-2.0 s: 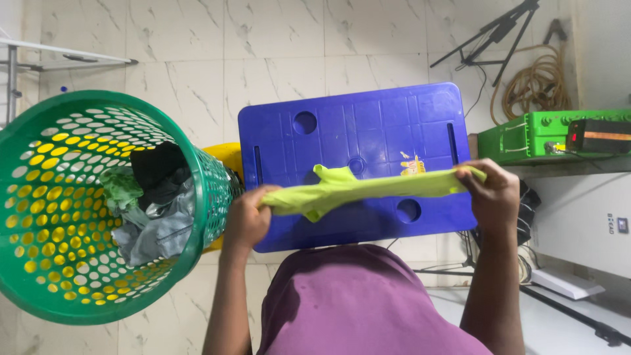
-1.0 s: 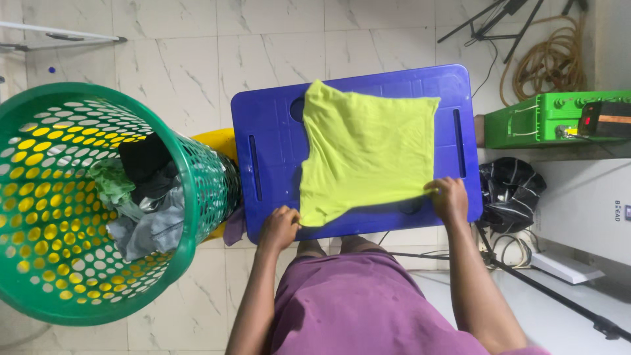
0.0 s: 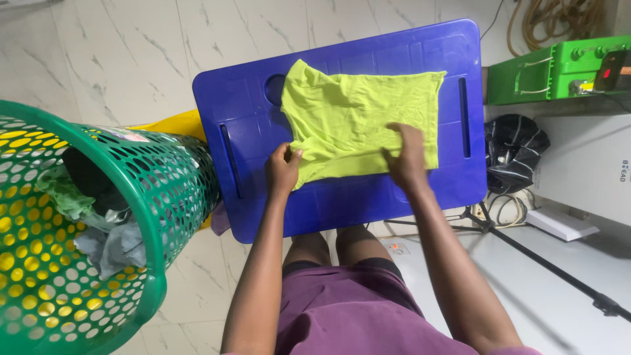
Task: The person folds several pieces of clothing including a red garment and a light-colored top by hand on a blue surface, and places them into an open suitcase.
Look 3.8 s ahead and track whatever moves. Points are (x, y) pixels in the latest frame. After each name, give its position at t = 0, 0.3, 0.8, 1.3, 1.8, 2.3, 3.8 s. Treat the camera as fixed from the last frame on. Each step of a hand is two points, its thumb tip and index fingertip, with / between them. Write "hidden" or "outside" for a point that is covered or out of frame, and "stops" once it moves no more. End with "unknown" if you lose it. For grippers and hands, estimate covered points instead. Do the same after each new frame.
lime green top: (361, 123) (366, 115) (361, 115) (364, 119) (365, 123) (370, 120) (400, 90)
left hand: (303, 153)/(296, 149) (312, 154)/(309, 144) (295, 160)/(297, 158) (295, 169)/(297, 172) (300, 163)/(290, 166) (297, 155)/(291, 156) (324, 89)/(324, 85)
right hand: (382, 152)/(387, 128) (316, 159)/(299, 134) (344, 154)/(337, 151) (355, 169)/(347, 164) (335, 163)/(349, 159) (340, 158)/(349, 160) (341, 79)/(340, 64)

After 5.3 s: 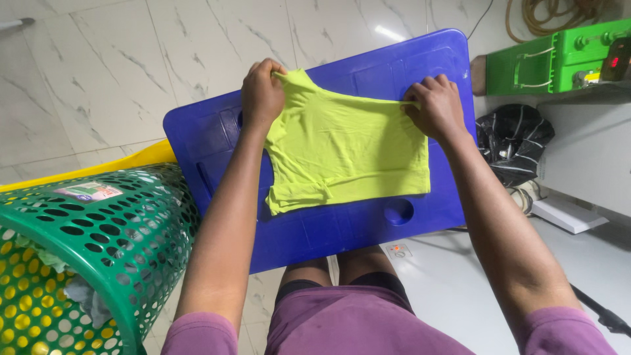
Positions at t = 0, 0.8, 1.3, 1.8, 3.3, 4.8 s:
lime green top: (347, 146) (355, 165) (348, 164) (341, 162) (347, 161) (370, 164)
left hand: (275, 78)/(282, 73) (298, 171)/(302, 172) (280, 130)/(265, 124) (305, 183)/(294, 164) (273, 144)/(275, 133) (430, 132)/(440, 130)
right hand: (405, 108)/(409, 99) (434, 148)/(427, 144) (417, 122)/(427, 122) (338, 162)/(338, 147) (326, 139)/(329, 127) (429, 183)/(439, 186)

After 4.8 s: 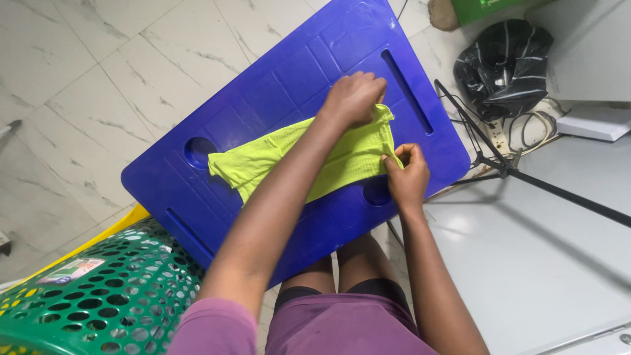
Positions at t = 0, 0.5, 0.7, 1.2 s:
lime green top: (317, 158) (289, 179) stops
left hand: (367, 103)/(375, 98) (301, 137)/(301, 139) (298, 134)/(296, 137) (291, 127)/(298, 117)
right hand: (384, 156)/(396, 155) (319, 194)/(323, 170) (321, 197)/(322, 177) (314, 197)/(321, 181)

